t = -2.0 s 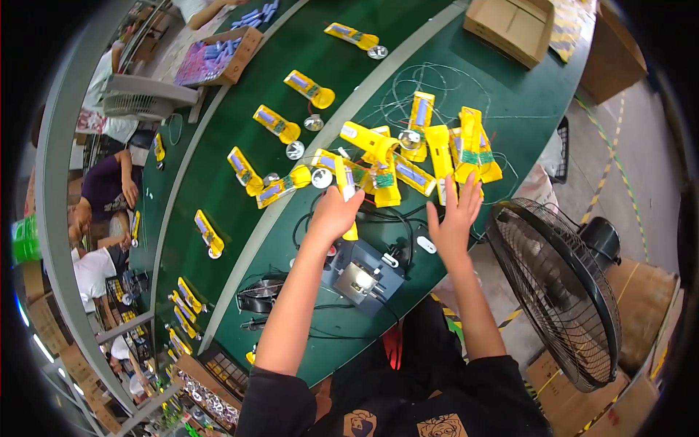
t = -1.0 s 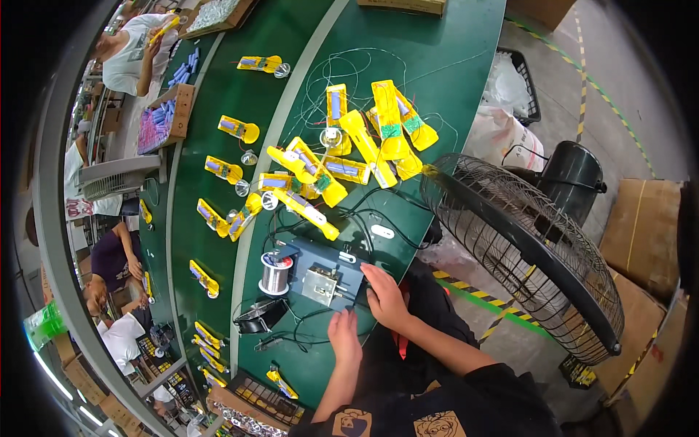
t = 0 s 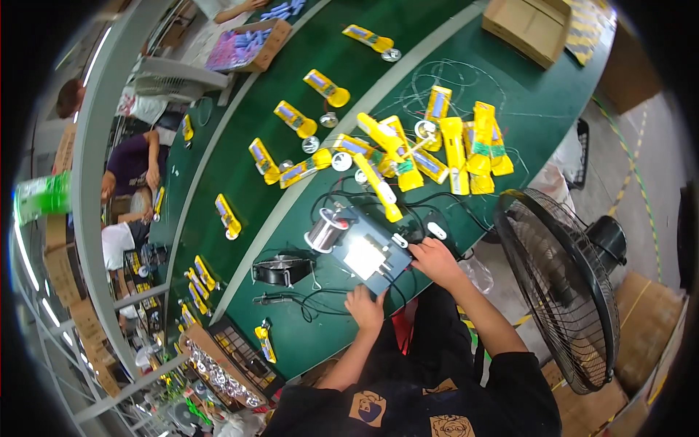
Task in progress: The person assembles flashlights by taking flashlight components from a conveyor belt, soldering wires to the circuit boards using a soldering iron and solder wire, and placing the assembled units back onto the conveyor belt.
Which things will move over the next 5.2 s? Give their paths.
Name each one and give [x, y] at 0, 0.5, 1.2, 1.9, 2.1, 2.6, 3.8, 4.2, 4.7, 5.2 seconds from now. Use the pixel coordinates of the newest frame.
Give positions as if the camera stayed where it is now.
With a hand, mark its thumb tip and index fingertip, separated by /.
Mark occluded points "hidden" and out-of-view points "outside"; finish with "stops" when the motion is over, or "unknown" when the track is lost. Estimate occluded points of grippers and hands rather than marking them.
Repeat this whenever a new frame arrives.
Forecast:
small metal key tool with loop handle: hidden hidden [333, 275] [380, 294] [404, 282] [386, 261] hidden hidden hidden hidden
left hand: [384, 291]/[369, 290] [391, 289]/[382, 290] [326, 284]/[322, 286] [370, 299]/[373, 297] [385, 295]/[391, 290] [398, 348]/[401, 343] [379, 260]/[377, 245] [376, 268]/[377, 265] [376, 260]/[371, 253] [382, 261]/[373, 253]
right hand: [414, 265]/[411, 249] [413, 268]/[411, 248] [419, 273]/[418, 262] [375, 303]/[378, 289] [389, 294]/[390, 287] [378, 275]/[385, 271] [369, 266]/[377, 257] [375, 253]/[403, 246] [374, 265]/[377, 257] [380, 249]/[390, 241]

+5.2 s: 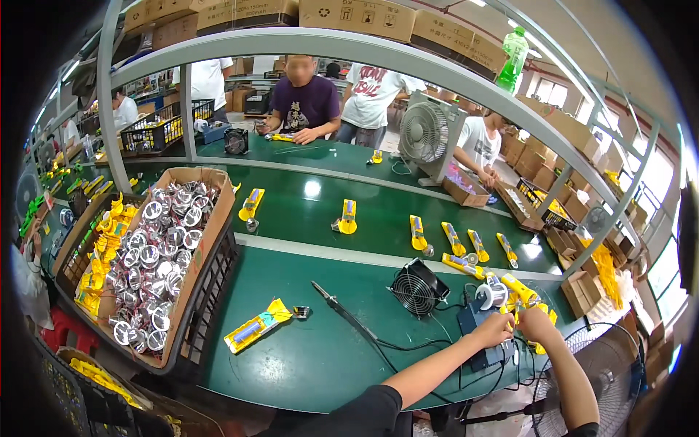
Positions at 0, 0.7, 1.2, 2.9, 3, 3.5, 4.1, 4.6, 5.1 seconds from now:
black solder feed tube with brass tip: [442, 399] [442, 399] [442, 399] [440, 396] [440, 397] [421, 390] [424, 401] [423, 405] [416, 409]
left hand: [512, 335]/[511, 326] [512, 337]/[509, 327] [512, 337]/[506, 328] [433, 394]/[432, 392] [436, 397]/[434, 395] [461, 408]/[462, 405] [493, 411]/[493, 412] [500, 417]/[503, 419] outside
right hand: [518, 325]/[523, 325] [517, 333]/[519, 327] [516, 329]/[522, 321] [502, 357]/[507, 356] [501, 353]/[505, 354] [511, 384]/[512, 386] [509, 410]/[512, 408] [504, 360]/[504, 367] [501, 373]/[497, 378]

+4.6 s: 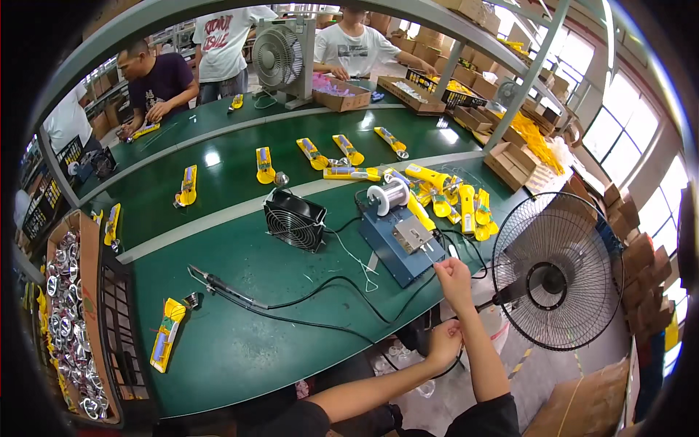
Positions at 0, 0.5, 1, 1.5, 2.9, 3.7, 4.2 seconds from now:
black solder feed tube with brass tip: [369, 341] [368, 345] [365, 348] [367, 352] [347, 356] [320, 387] [354, 348]
left hand: [461, 329]/[466, 329] [461, 352]/[459, 354] [447, 348]/[447, 349] [446, 385]/[445, 386] [401, 390]/[398, 390] [408, 388]/[409, 385] [454, 351]/[456, 346]
right hand: [437, 265]/[440, 272] [438, 281]/[436, 288] [431, 274]/[434, 283] [487, 340]/[491, 335] [561, 206]/[557, 209] [462, 199]/[460, 185] [461, 353]/[453, 345]

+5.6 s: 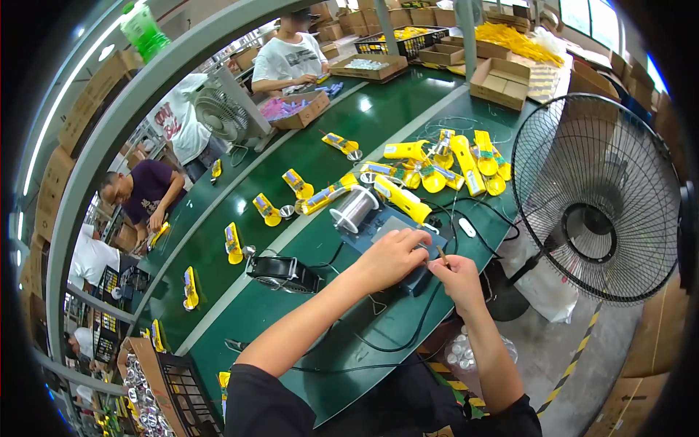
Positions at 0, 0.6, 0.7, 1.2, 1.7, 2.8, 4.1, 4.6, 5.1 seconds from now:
black solder feed tube with brass tip: [377, 367] [380, 362] [383, 360] [392, 355] [393, 354] [389, 354] [377, 350] [390, 347] [395, 346]
left hand: [421, 264]/[420, 256] [418, 257]/[417, 253] [417, 256]/[418, 252] [425, 264]/[425, 262] [431, 269]/[428, 264] [412, 248]/[425, 241] [452, 278]/[459, 271] [450, 272]/[459, 265] [463, 274]/[463, 258]
right hand: [434, 265]/[433, 270] [441, 264]/[449, 271] [448, 269]/[456, 275] [454, 274]/[458, 275] [456, 276]/[458, 279] [441, 270]/[445, 270] [418, 255]/[433, 250] [467, 253]/[470, 246] [384, 303]/[397, 294]

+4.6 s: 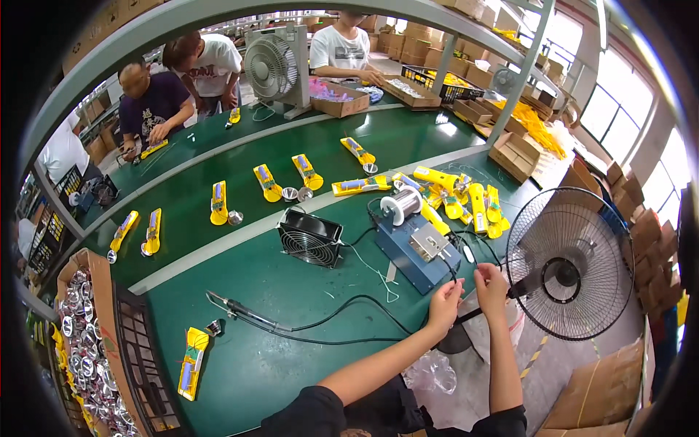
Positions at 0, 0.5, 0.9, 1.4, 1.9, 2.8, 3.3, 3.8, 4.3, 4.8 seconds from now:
small metal key tool with loop handle: [390, 291] [388, 287] [418, 272] [447, 238] [440, 238] stops
black solder feed tube with brass tip: [384, 340] [384, 341] [380, 341] [375, 351] [377, 350] [374, 349] stops
right hand: [478, 269]/[480, 265] [389, 298]/[400, 292] [433, 280]/[436, 275] [466, 244]/[463, 239] [462, 241]/[456, 238] [448, 243]/[457, 238] [461, 247]/[459, 243] [466, 246]/[459, 242] [459, 247]/[457, 244] [447, 237]/[449, 239]

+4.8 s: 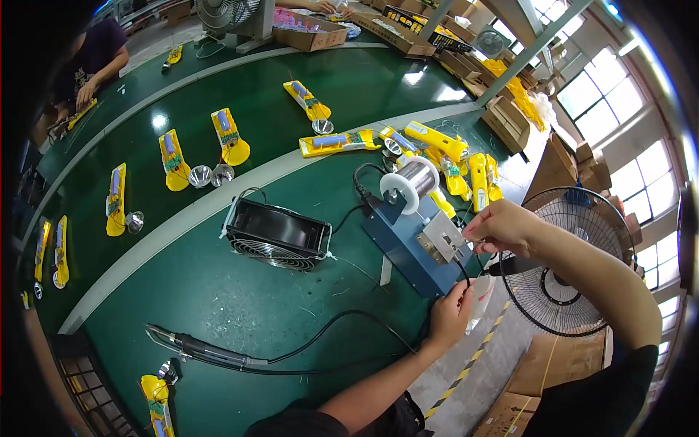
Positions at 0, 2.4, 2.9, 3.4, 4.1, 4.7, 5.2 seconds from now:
small metal key tool with loop handle: [463, 241] hidden hidden hidden [482, 253] [477, 247] [470, 239]

